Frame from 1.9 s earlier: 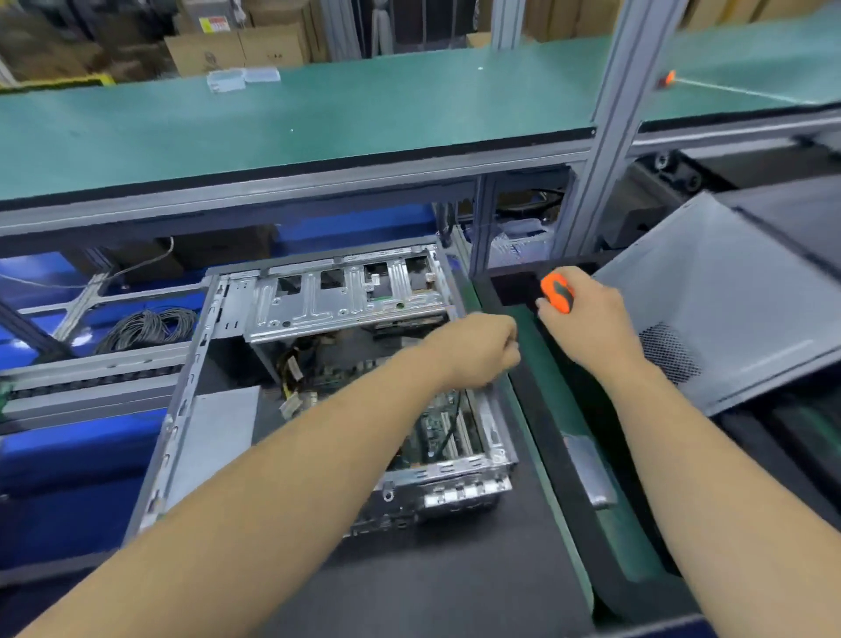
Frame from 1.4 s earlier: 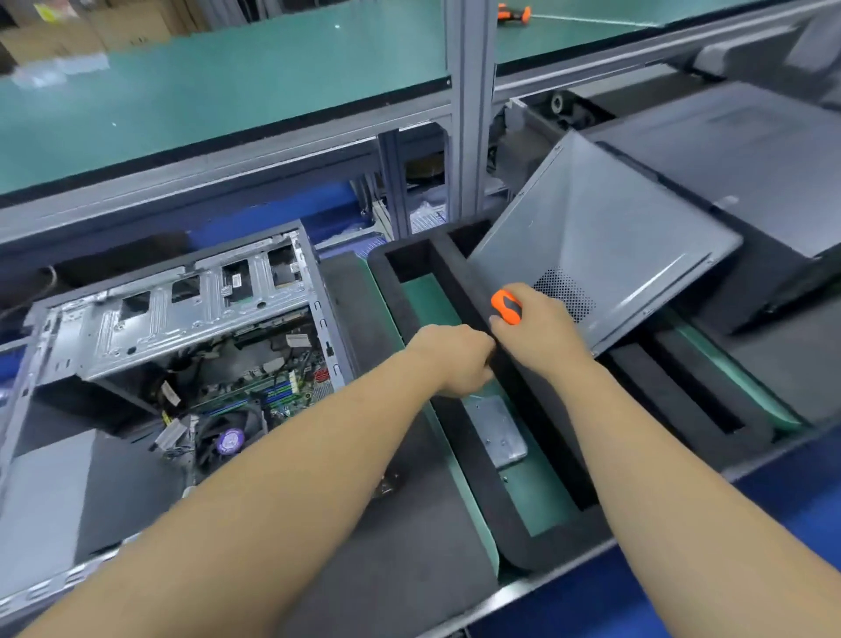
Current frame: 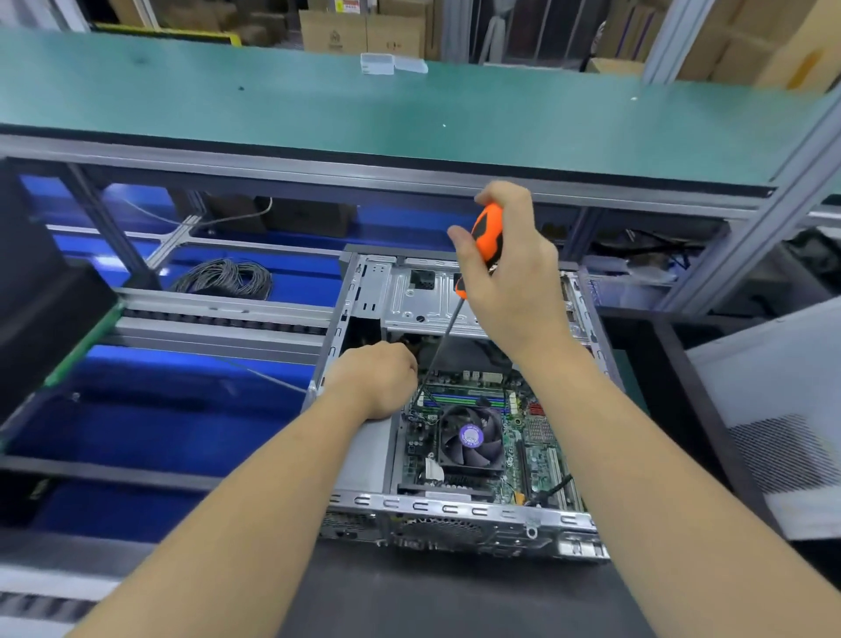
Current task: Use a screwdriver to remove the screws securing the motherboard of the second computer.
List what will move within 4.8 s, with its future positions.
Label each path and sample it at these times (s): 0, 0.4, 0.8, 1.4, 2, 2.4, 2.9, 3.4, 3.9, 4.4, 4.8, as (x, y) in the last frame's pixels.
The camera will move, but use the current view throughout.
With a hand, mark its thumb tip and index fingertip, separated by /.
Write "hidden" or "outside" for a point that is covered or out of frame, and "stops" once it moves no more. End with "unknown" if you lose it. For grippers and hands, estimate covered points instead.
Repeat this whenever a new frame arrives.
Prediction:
long screwdriver with orange and black handle: (463, 295) (453, 294) (416, 291) (411, 296) (433, 289) (419, 292) (435, 288) (432, 289) (432, 290) (418, 289) (421, 291)
left hand: (397, 372)/(404, 391) (399, 370)/(406, 390) (399, 364)/(404, 374) (422, 355)/(422, 366) (423, 355)/(420, 366) stops
right hand: (458, 230)/(479, 205) (445, 232)/(462, 212) (392, 232)/(413, 230) (392, 266)/(396, 240) (402, 257)/(446, 241) (394, 261)/(413, 236) (391, 253)/(446, 232) (407, 242)/(442, 238) (416, 249)/(427, 239) (415, 253)/(406, 239) (393, 257)/(409, 243)

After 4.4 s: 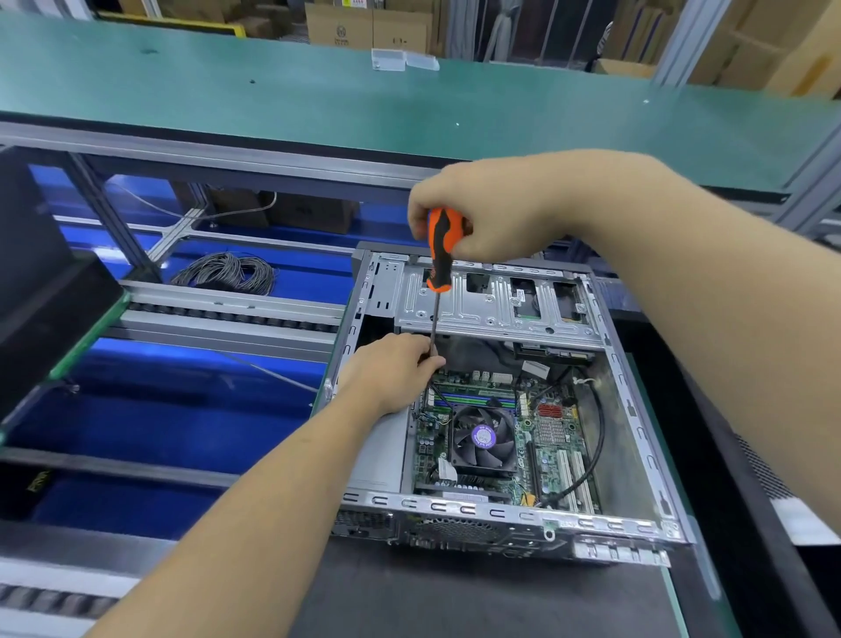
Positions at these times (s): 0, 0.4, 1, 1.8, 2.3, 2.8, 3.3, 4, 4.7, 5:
long screwdriver with orange and black handle: (438, 289) (440, 292) (452, 287) (453, 286) (451, 288) (450, 288) (445, 292) (448, 290) (460, 281) (508, 247)
left hand: (439, 352)/(431, 365) (443, 356)/(435, 366) (434, 362)/(434, 367) (432, 360)/(431, 368) (432, 361)/(431, 370) (431, 360)/(430, 369) (437, 359)/(434, 369) (440, 359)/(435, 369) (419, 375)/(433, 370) (423, 383)/(438, 365)
right hand: (440, 254)/(430, 240) (418, 257)/(433, 243) (433, 243)/(448, 238) (432, 242)/(448, 237) (433, 241)/(445, 237) (434, 245)/(444, 239) (432, 245)/(455, 240) (436, 260)/(435, 244) (451, 245)/(462, 232) (515, 194)/(523, 187)

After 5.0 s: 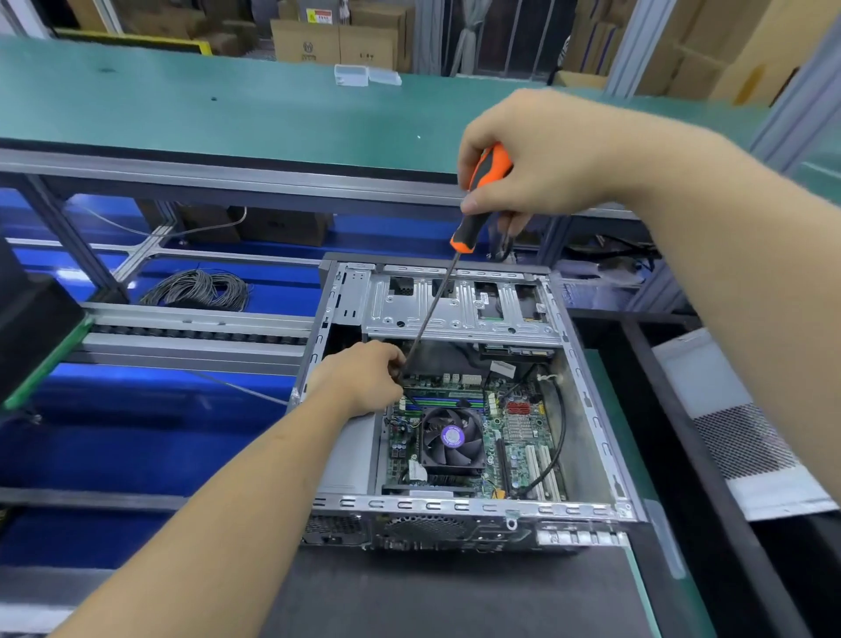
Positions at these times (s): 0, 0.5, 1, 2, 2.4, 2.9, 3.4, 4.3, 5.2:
long screwdriver with orange and black handle: (459, 253) (568, 218) (588, 254) (566, 307) (562, 311) (560, 305) (583, 310) (571, 308) (561, 305)
left hand: (393, 388)/(407, 370) (418, 374)/(413, 359) (388, 352)/(380, 374) (385, 351)/(388, 365) (386, 349)/(388, 363) (412, 346)/(393, 371) (646, 403)/(626, 404) (496, 342)/(509, 344) (543, 321)/(553, 333)
right hand: (461, 204)/(468, 197) (603, 152)/(610, 149) (600, 193)/(610, 189) (558, 267)/(570, 262) (552, 273)/(558, 266) (545, 255)/(570, 253) (573, 266)/(592, 259) (553, 256)/(569, 255) (561, 271)/(563, 256)

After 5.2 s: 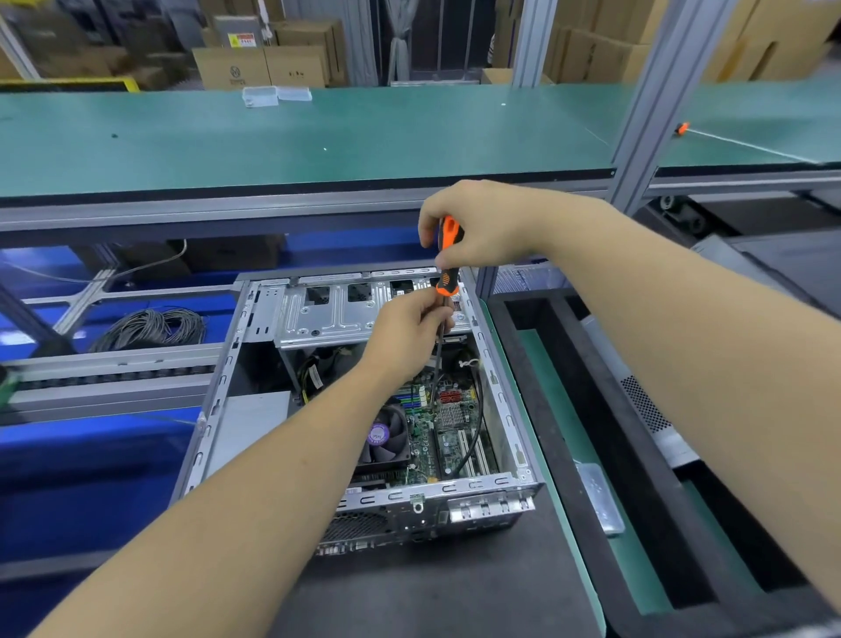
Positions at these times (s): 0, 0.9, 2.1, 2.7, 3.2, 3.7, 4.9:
long screwdriver with orange and black handle: (444, 293) (431, 296) (433, 297) (425, 302) (436, 297) (435, 296) (476, 255)
left hand: (439, 311)/(450, 320) (432, 322)/(436, 342) (436, 347)/(439, 356) (435, 352)/(441, 364) (438, 350)/(443, 364) (438, 353)/(444, 368) (434, 397)/(422, 405)
right hand: (426, 262)/(430, 248) (421, 258)/(468, 250) (429, 265)/(423, 245) (422, 262)/(434, 249) (428, 257)/(422, 251) (417, 258)/(425, 253) (474, 195)/(475, 194)

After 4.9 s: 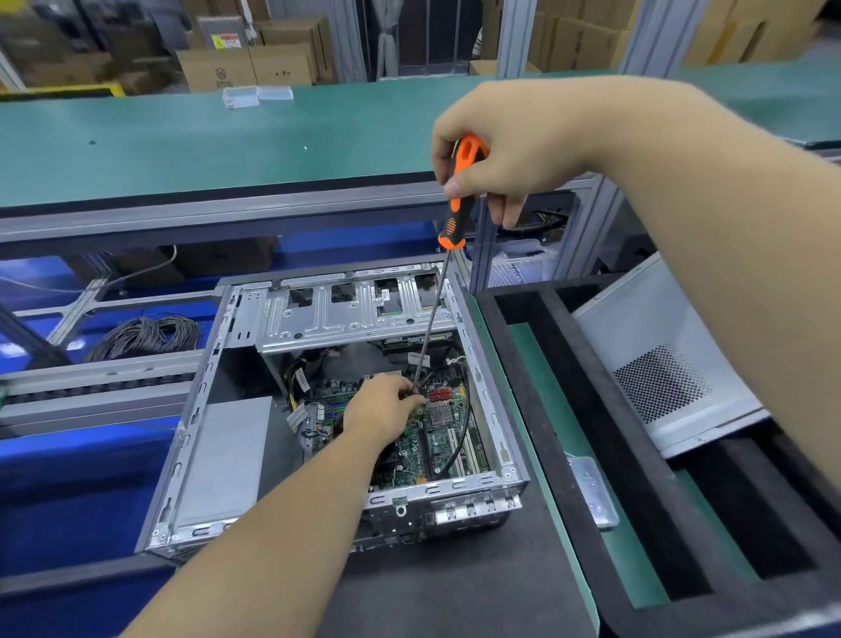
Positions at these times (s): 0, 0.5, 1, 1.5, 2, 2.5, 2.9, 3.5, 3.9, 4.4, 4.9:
long screwdriver with orange and black handle: (449, 250) (513, 207) (585, 159) (455, 165) (442, 288) (455, 291) (464, 288) stops
left hand: (422, 395)/(410, 404) (530, 361)/(502, 374) (551, 358)/(523, 381) (438, 339)/(440, 321) (453, 369)/(454, 377) (460, 371)/(460, 380) (457, 371)/(460, 384) (457, 370)/(465, 372) stops

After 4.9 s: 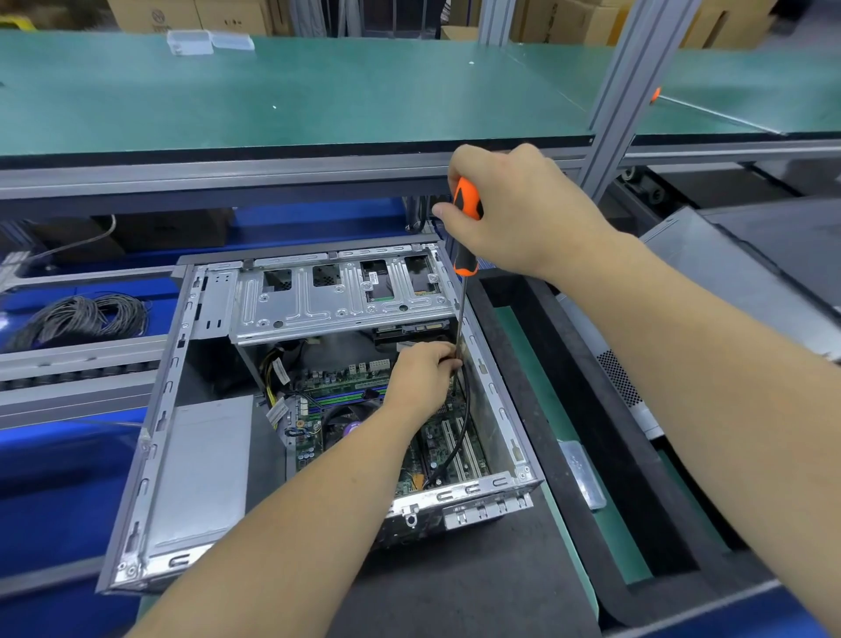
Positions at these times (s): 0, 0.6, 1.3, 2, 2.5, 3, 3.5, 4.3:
left hand: (449, 359)/(457, 362) (451, 357)/(457, 352) (458, 353)/(463, 368) (456, 350)/(460, 363) (457, 353)/(464, 360) (457, 353)/(463, 363) (458, 355)/(464, 365) (429, 377)/(446, 363)
right hand: (436, 203)/(463, 190) (428, 242)/(453, 226) (445, 255)/(442, 219) (453, 235)/(453, 212) (453, 252)/(458, 216) (444, 246)/(463, 209) (444, 247)/(469, 221) (452, 237)/(462, 222)

